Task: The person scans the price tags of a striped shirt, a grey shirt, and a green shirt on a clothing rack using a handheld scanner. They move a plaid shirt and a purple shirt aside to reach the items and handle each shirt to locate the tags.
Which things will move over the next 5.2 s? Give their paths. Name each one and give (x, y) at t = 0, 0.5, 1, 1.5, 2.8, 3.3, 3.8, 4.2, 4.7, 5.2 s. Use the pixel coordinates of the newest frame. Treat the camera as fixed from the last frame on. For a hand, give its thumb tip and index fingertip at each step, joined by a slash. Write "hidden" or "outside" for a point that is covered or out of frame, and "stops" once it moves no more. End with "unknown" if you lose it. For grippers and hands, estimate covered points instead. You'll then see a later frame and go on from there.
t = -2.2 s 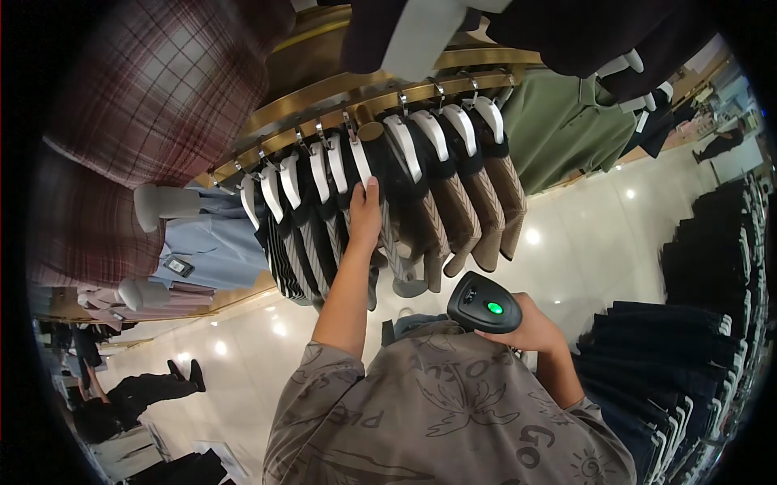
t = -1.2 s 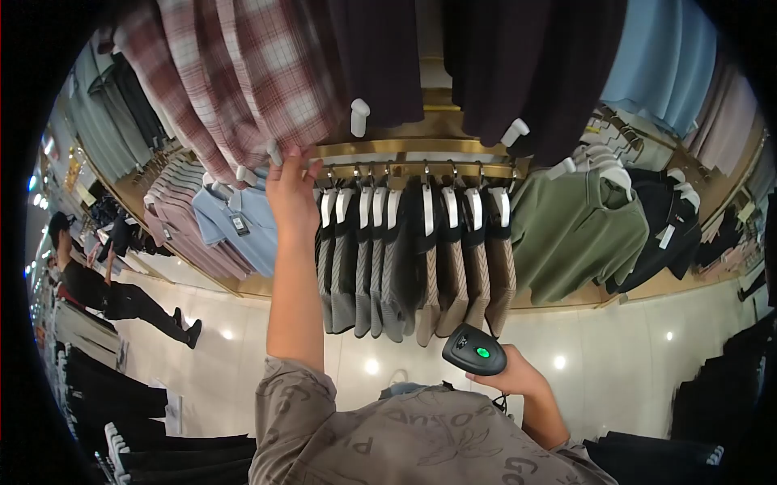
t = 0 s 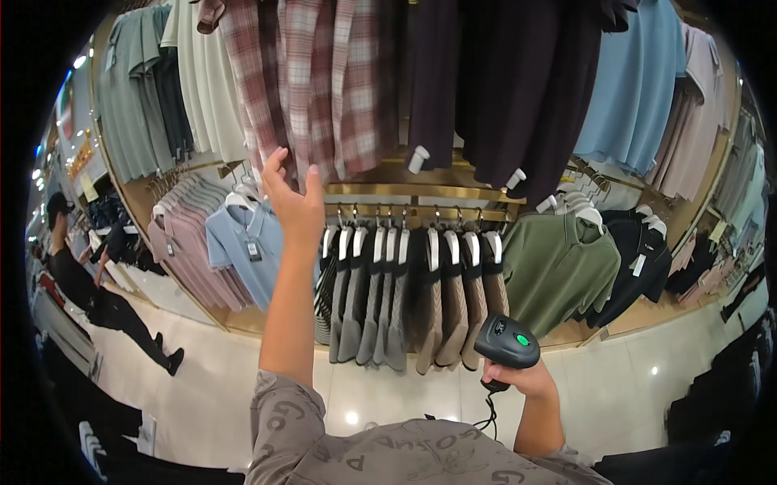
black handheld barcode scanner: (506, 347) (416, 339) (405, 347) (413, 346) (488, 327) (525, 320) (566, 338) (598, 347) (599, 342) (624, 280)
red plaid shirt: (364, 79) (338, 86) (387, 77) (336, 64) (355, 44) (420, 35) (576, 35) stops
red plaid shirt: (306, 91) (306, 91) (306, 91) (306, 91) (316, 61) (377, 39) (557, 24) stops
dark purple button-up shirt: (500, 85) (500, 85) (500, 85) (500, 85) (500, 85) (500, 85) (500, 85) (500, 85) (500, 85) (471, 70)
left hand: (311, 167)/(282, 150) (338, 190)/(335, 178) (422, 222)/(421, 198) (378, 205)/(378, 176) (419, 185)/(390, 137) (477, 194)/(453, 142) (545, 221)/(532, 174) (580, 300)/(579, 266) (547, 249)/(538, 226) (547, 169)/(538, 164)
right hand: (490, 373)/(489, 351) (393, 361)/(400, 340) (387, 364)/(394, 347) (390, 359)/(401, 340) (467, 335)/(471, 323) (509, 330)/(508, 319) (553, 347)/(551, 337) (584, 356)/(585, 345) (585, 354)/(586, 341) (611, 298)/(609, 279)

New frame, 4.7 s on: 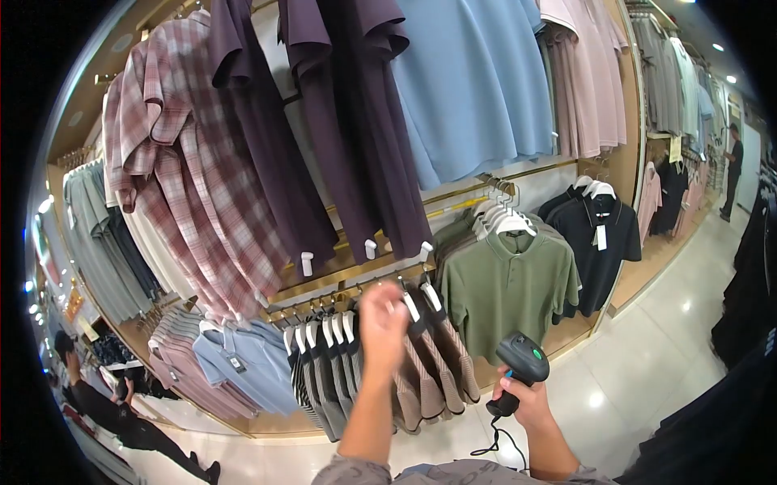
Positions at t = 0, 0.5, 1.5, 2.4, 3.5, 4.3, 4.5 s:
black handheld barcode scanner: (521, 365) (505, 299) (406, 231) (446, 210) (405, 229) (410, 226) (394, 220)
dark purple button-up shirt: (340, 139) (345, 148) (329, 141) (361, 187) (333, 214) (326, 202) (326, 202)
dark purple button-up shirt: (388, 139) (388, 139) (371, 117) (408, 156) (386, 180) stops
left hand: (404, 306)/(390, 287) (386, 229)/(380, 227) (404, 241)/(406, 225) (424, 294)/(433, 283) (416, 338)/(407, 312) (379, 314)/(390, 307) (390, 322)/(406, 313)
right hand: (505, 383)/(504, 369) (492, 326)/(487, 306) (394, 252)/(401, 227) (435, 221)/(440, 198) (391, 244)/(401, 216) (396, 236)/(401, 213) (380, 236)/(384, 211)

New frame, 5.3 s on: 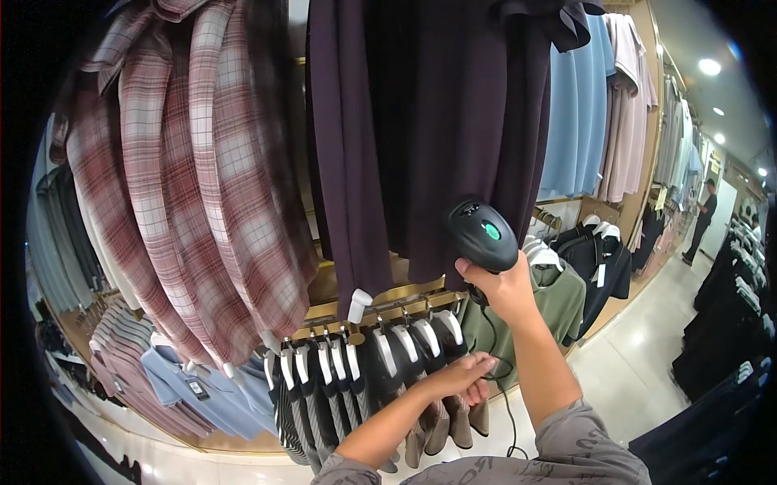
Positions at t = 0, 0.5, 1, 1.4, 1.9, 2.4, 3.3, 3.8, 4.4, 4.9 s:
black handheld barcode scanner: (482, 240) (592, 232) (637, 228) (635, 224) (617, 230) (557, 291) (624, 333) (617, 333) (586, 282) (576, 277)
dark purple button-up shirt: (449, 139) (488, 165) (514, 149) (517, 141) (508, 147) (502, 174) (609, 188) (609, 188) hidden hidden
dark purple button-up shirt: (524, 127) hidden hidden hidden hidden (545, 162) (448, 172) stops
left hand: (494, 364)/(494, 367) (416, 267)/(410, 253) (401, 242)/(413, 246) (403, 250)/(403, 250) (381, 271)/(393, 269) (461, 262)/(490, 259) (522, 392)/(527, 390) (546, 360)/(551, 358) (549, 298)/(550, 296) (559, 289)/(545, 275)
right hand: (463, 269)/(472, 233) (573, 247)/(581, 207) (618, 239)/(634, 209) (612, 237)/(620, 219) (594, 244)/(603, 224) (537, 323)/(537, 284) (620, 350)/(619, 343) (613, 347)/(613, 344) (582, 293)/(581, 292) (571, 290)/(570, 283)

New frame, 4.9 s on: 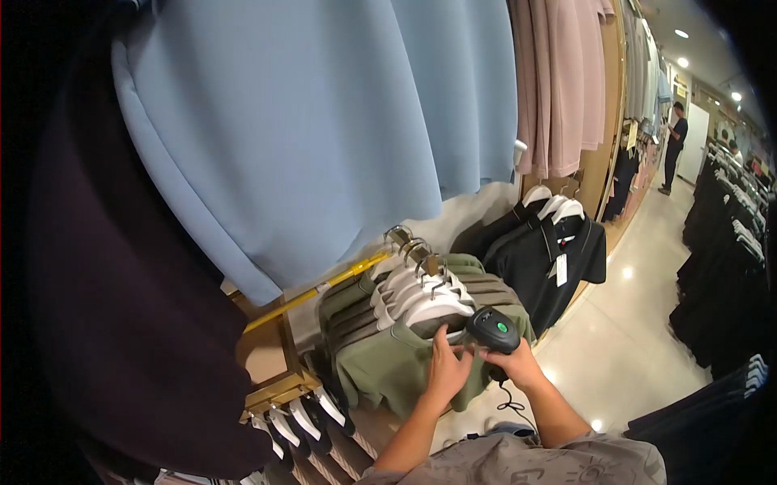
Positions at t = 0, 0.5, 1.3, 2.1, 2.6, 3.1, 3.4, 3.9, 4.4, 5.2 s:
black handheld barcode scanner: (493, 332) (493, 330) (524, 334) (537, 337) (535, 334) (525, 349) (531, 368) (537, 343) (537, 343) (543, 345)
left hand: (469, 348)/(445, 327) (455, 335)/(452, 335) (449, 340)/(450, 337) (471, 351)/(460, 329) (478, 357)/(468, 341) (489, 367)/(479, 358) (494, 360)/(478, 357) (468, 365)/(484, 353) (471, 366)/(490, 351) (511, 360)/(478, 353)
right hand: (482, 359)/(482, 344) (485, 354)/(484, 338) (522, 357)/(515, 341) (537, 358)/(524, 343) (535, 356)/(523, 342) (526, 372)/(515, 358) (538, 390)/(523, 373) (539, 364)/(525, 349) (539, 363)/(524, 349) (544, 364)/(532, 350)

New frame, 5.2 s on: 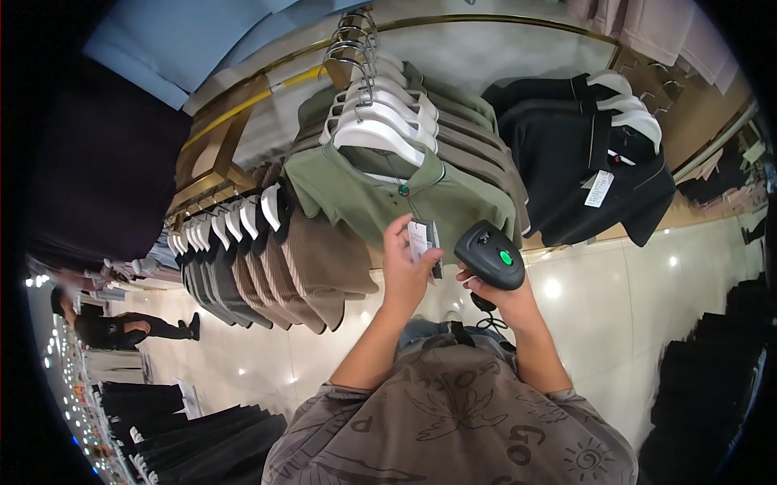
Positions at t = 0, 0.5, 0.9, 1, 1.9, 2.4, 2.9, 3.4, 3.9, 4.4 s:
black handheld barcode scanner: (489, 258) (477, 259) (484, 251) (484, 247) (437, 221) (424, 221) (415, 227) (432, 230) (434, 237) (426, 250)
left hand: (440, 249)/(408, 216) (418, 258)/(410, 238) (413, 267)/(409, 246) (414, 269)/(409, 246) (364, 265)/(366, 243) (330, 249)/(342, 226) (318, 252)/(321, 238) (343, 226)/(347, 235) (345, 239)/(328, 215) (363, 238)/(393, 226)
right hand: (472, 284)/(471, 255) (459, 287)/(459, 264) (466, 269)/(466, 248) (464, 262)/(465, 239) (417, 248)/(408, 206) (405, 247)/(397, 205) (396, 254)/(397, 225) (413, 257)/(409, 240) (415, 267)/(413, 239) (408, 279)/(406, 252)

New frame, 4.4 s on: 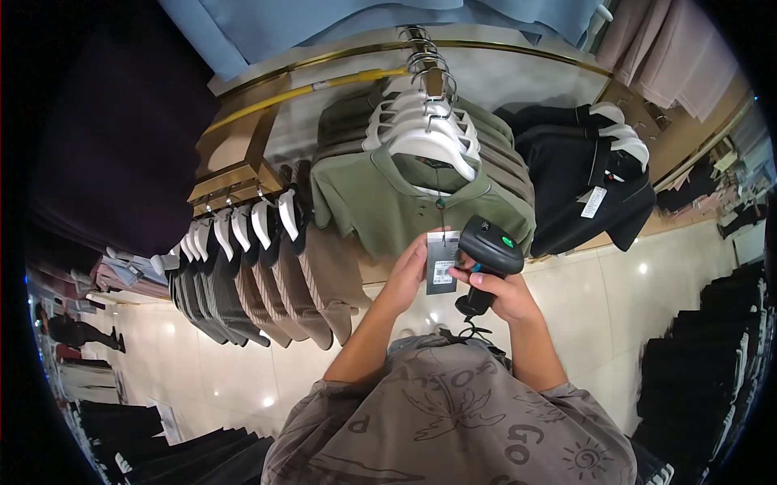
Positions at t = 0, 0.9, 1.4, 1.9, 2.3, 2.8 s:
black handheld barcode scanner: (489, 252) (549, 201) (537, 196) (559, 202) (550, 229) (528, 261)
green polo shirt on white hanger: (420, 212) (428, 217) (431, 222) (432, 230) (417, 252) (404, 290)
left hand: (423, 243)/(447, 232) (361, 180)/(339, 161) (361, 191)/(344, 170) (351, 198)/(335, 189) (326, 237)/(309, 230) (309, 288)/(292, 283)
right hand: (474, 279)/(469, 255) (527, 214)/(533, 218) (521, 211)/(532, 199) (537, 218)/(543, 209) (528, 244)/(532, 232) (506, 273)/(514, 252)

